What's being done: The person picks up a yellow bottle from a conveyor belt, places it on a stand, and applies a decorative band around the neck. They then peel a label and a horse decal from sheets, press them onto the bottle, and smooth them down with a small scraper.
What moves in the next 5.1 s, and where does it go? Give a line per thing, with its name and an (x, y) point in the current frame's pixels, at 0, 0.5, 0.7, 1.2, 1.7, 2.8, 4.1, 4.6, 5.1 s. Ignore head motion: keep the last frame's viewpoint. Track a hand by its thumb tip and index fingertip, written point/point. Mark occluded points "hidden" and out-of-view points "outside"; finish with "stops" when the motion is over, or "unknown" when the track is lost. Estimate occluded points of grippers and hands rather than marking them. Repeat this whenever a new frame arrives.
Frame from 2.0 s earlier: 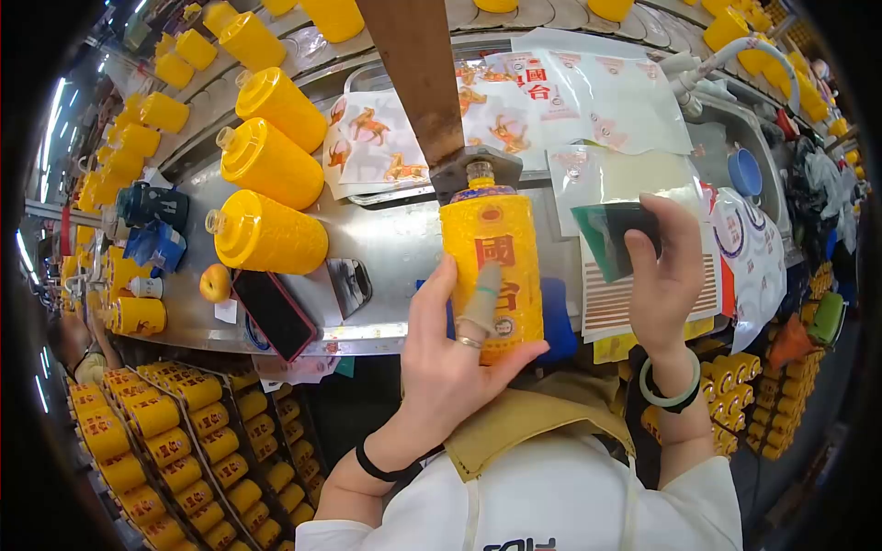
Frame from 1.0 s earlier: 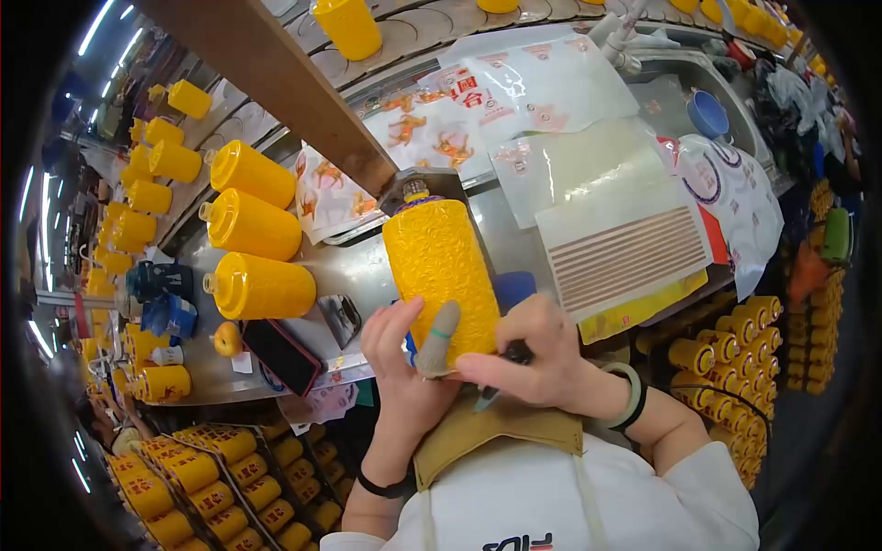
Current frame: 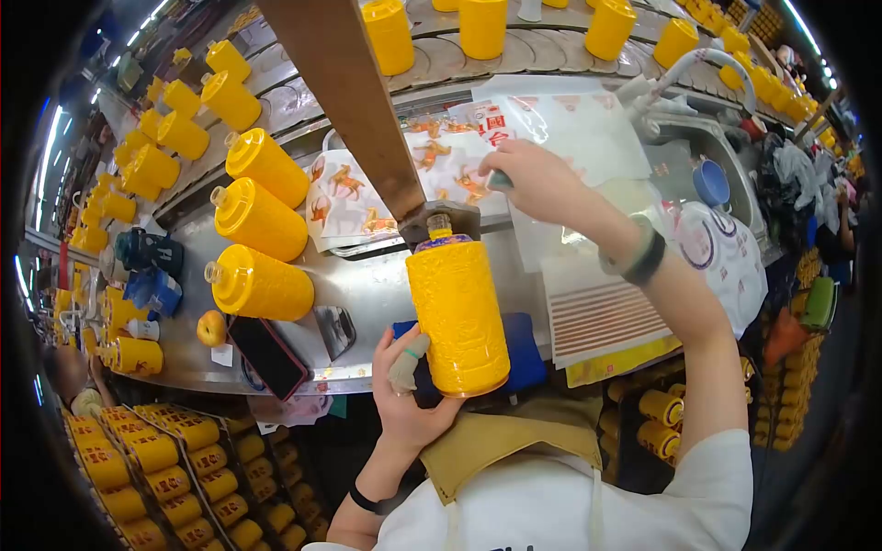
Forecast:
green and black scraper: (499, 180) (461, 161) (461, 162) (477, 159) (525, 307) (518, 295) stops
horse decal: (471, 185) (477, 190) (475, 191) (468, 180) (455, 299) (462, 305) stops
left hand: (462, 382)/(428, 338) (467, 382)/(427, 335) (468, 383)/(427, 335) (470, 381)/(415, 317) (438, 326)/(399, 271) unknown
right hand: (499, 182)/(490, 171) (475, 181)/(469, 168) (472, 182)/(470, 169) (479, 176)/(475, 158) (485, 313)/(498, 297) (477, 297)/(492, 289) (476, 301)/(492, 283) (483, 289)/(493, 284) (476, 299)/(492, 286)

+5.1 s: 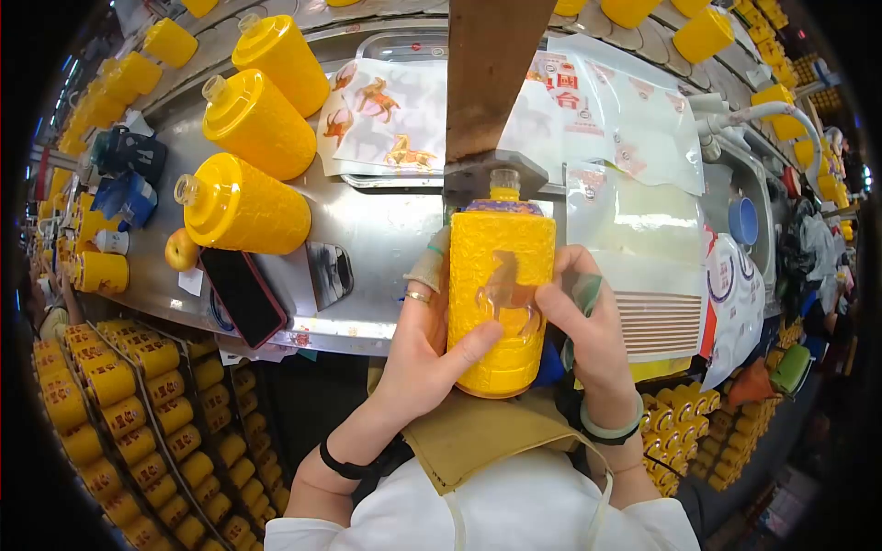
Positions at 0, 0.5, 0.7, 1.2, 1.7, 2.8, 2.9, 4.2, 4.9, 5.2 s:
green and black scraper: (584, 296) (583, 294) (583, 272) (524, 219) (606, 256) (583, 274) (591, 278) (573, 250) (485, 407) (607, 282)
horse decal: (509, 293) (509, 293) (511, 294) (511, 293) (516, 294) (504, 294) (501, 296) (505, 294) (493, 293) (489, 291)
right hand: (534, 289)/(552, 275) (531, 291)/(549, 272) (571, 272)/(581, 234) (551, 249)/(528, 195) (612, 244)/(608, 215) (545, 271)/(548, 223) (561, 263)/(550, 223) (575, 251)/(581, 199) (543, 391)/(533, 391) (625, 276)/(639, 244)

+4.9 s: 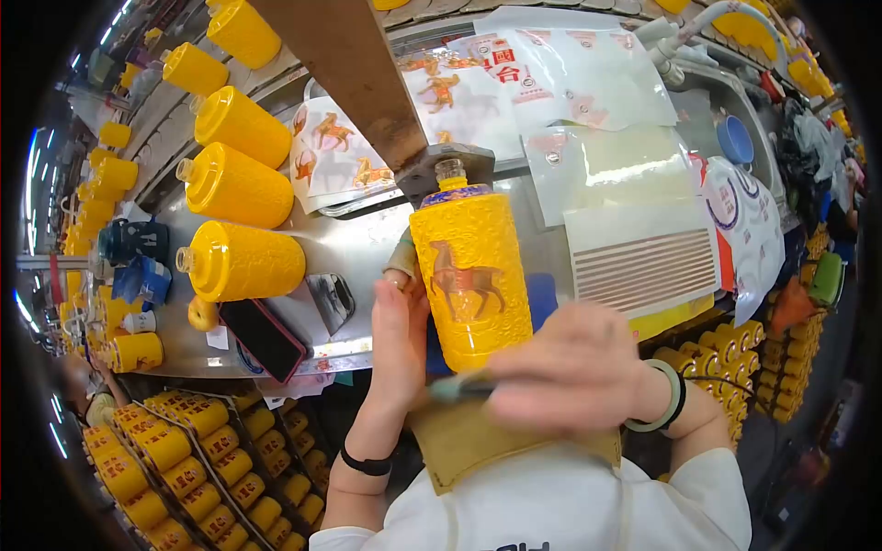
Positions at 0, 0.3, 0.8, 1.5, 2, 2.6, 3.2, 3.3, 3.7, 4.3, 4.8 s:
green and black scraper: (462, 388) (559, 239) (563, 252) (514, 255) (468, 168) (472, 322) (491, 270) (481, 364) (586, 262) (550, 255) (540, 250)
horse decal: (466, 280) (457, 279) (459, 278) (462, 275) (492, 269) (485, 267) (451, 277) (463, 277) stops
left hand: (374, 274)/(423, 242) (472, 276)/(445, 231) (462, 290)/(416, 226) (503, 354)/(422, 269) (508, 355)/(391, 276) (505, 360)/(414, 273) (483, 351)/(416, 271) (492, 361)/(417, 271) (531, 389)/(459, 266) (510, 361)/(462, 266) (422, 247)/(438, 217)
right hand: (521, 364)/(505, 365) (578, 228)/(582, 191) (572, 238)/(569, 214) (541, 239)/(522, 180) (493, 220)/(467, 191) (498, 341)/(479, 336) (512, 340)/(493, 340) (507, 385)/(491, 393) (603, 251)/(614, 211) (553, 244)/(554, 210) (484, 265)/(507, 224)

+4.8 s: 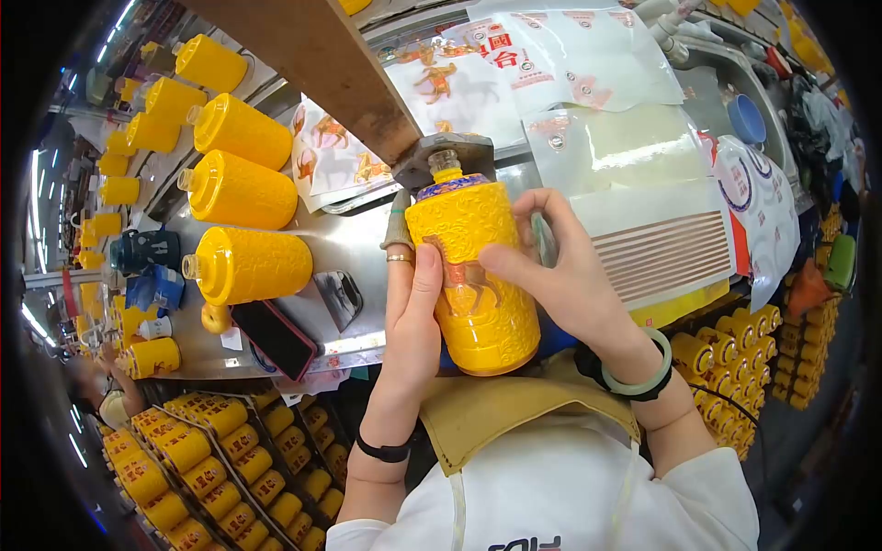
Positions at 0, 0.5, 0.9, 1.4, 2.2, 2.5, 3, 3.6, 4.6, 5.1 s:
green and black scraper: (543, 240) (551, 255) (524, 276) (489, 166) (485, 271) (487, 307) (580, 274) (587, 228) (689, 76) (736, 104)
horse decal: (463, 274) (464, 274) (458, 276) (484, 265) (470, 260) (456, 270) (456, 273) (488, 262) (479, 272) (475, 268)
left hand: (419, 242)/(436, 210) (447, 250)/(425, 208) (389, 247)/(433, 213) (333, 268)/(410, 212) (510, 349)/(414, 275) (499, 357)/(419, 273) (518, 351)/(496, 275) (495, 351)/(426, 277) stops
right hand: (484, 257)/(509, 213) (525, 236)/(511, 217) (542, 250)/(537, 215) (520, 185)/(480, 154) (522, 335)/(503, 332) (523, 354)/(496, 363) (588, 260)/(604, 223) (598, 227)/(594, 198) (693, 94)/(687, 79) (723, 105)/(723, 100)

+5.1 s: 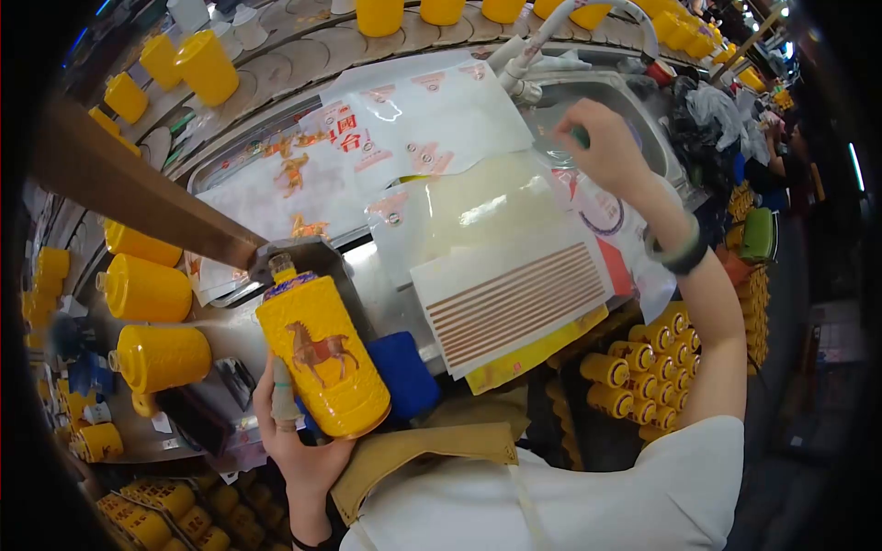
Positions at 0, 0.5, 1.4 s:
green and black scraper: (579, 135) (383, 406) (399, 376)
small text decal: (554, 146) (331, 408) (341, 398)
left hand: (355, 411)/(284, 361) (365, 428)/(276, 356) (319, 397)/(270, 343)
right hand: (564, 140)/(564, 135) (347, 412)/(349, 403) (353, 387)/(366, 364)

